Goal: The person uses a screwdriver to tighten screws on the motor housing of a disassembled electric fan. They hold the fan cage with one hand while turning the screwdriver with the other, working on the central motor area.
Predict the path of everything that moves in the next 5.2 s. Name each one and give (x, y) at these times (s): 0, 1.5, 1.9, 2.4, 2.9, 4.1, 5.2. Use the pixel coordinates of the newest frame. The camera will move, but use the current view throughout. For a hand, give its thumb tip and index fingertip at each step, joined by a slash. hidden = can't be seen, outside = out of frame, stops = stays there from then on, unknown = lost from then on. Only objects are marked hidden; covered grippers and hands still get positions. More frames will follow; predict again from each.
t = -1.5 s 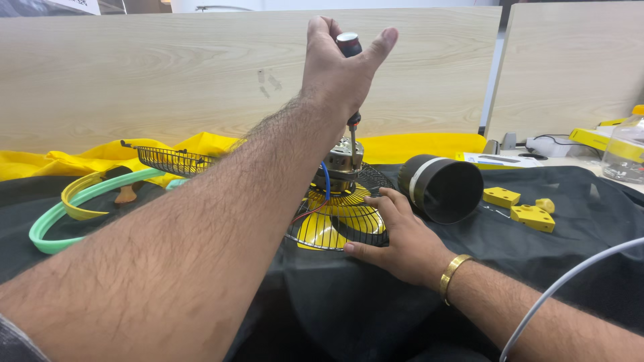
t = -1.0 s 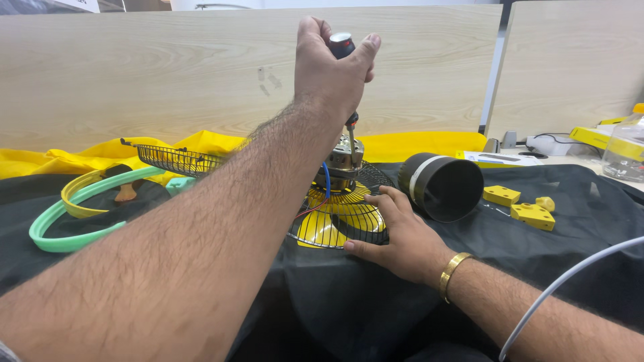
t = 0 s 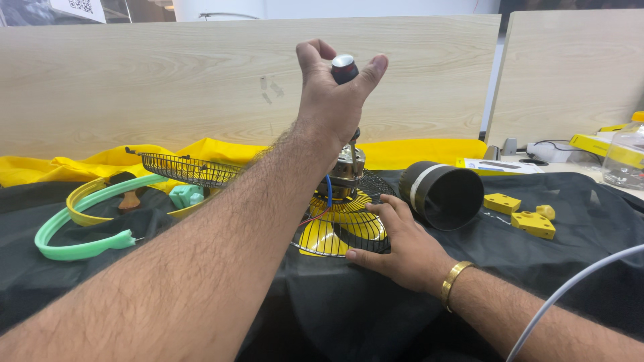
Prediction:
black and red screwdriver: (350, 116) (357, 106) (354, 108) (344, 110) (353, 103) (261, 236) (260, 239)
fan with motor, wire cage and yellow blades: (340, 204) (341, 204) (341, 204) (340, 204) (338, 205) (325, 201) (328, 202)
left hand: (382, 52)/(339, 49) (370, 69)/(355, 66) (366, 68)/(339, 55) (378, 74)/(348, 78) (375, 71)/(351, 68) (244, 183)/(251, 189) (247, 183)/(250, 186)
right hand: (351, 257)/(369, 203) (351, 257)/(371, 205) (350, 258)/(370, 204) (350, 257)/(371, 206) (350, 260)/(370, 206) (342, 205)/(350, 181) (348, 212)/(353, 196)

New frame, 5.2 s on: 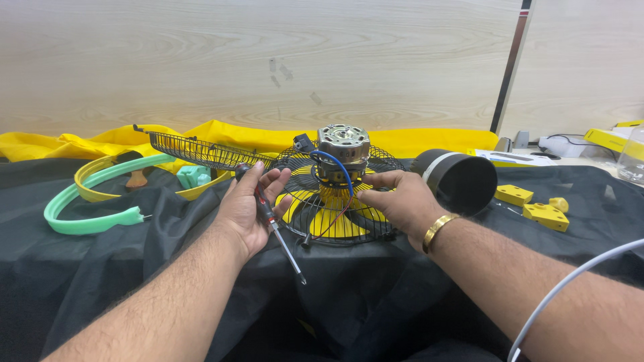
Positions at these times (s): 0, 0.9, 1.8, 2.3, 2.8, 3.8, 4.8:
right hand: (361, 197)/(365, 181) (365, 188)/(365, 173) (364, 188)/(367, 171) (365, 187)/(368, 170) (364, 187)/(367, 168) (359, 167)/(366, 165) (364, 168)/(370, 160)

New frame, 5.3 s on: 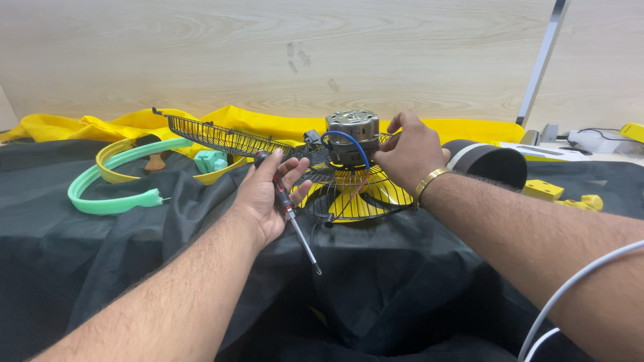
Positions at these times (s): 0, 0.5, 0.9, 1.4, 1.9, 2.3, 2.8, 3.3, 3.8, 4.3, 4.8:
right hand: (379, 155)/(391, 134) (376, 151)/(386, 139) (375, 156)/(389, 144) (380, 155)/(387, 144) (381, 153)/(385, 148) (380, 157)/(382, 153) (381, 159)/(383, 158) (379, 164)/(388, 160) (376, 158)/(388, 157) (377, 159)/(387, 154) (371, 156)/(385, 150)

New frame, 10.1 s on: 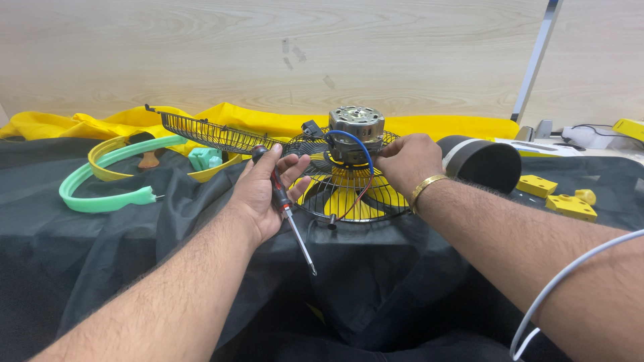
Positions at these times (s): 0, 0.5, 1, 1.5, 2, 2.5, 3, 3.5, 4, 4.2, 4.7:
right hand: (375, 162)/(382, 159) (376, 155)/(384, 153) (375, 158)/(384, 157) (374, 152)/(382, 147) (374, 150)/(389, 143) (380, 140)/(381, 134) (370, 134)/(377, 136) (372, 138)/(377, 133) (376, 130)/(376, 132) (376, 131)/(376, 133) (381, 159)/(388, 138)

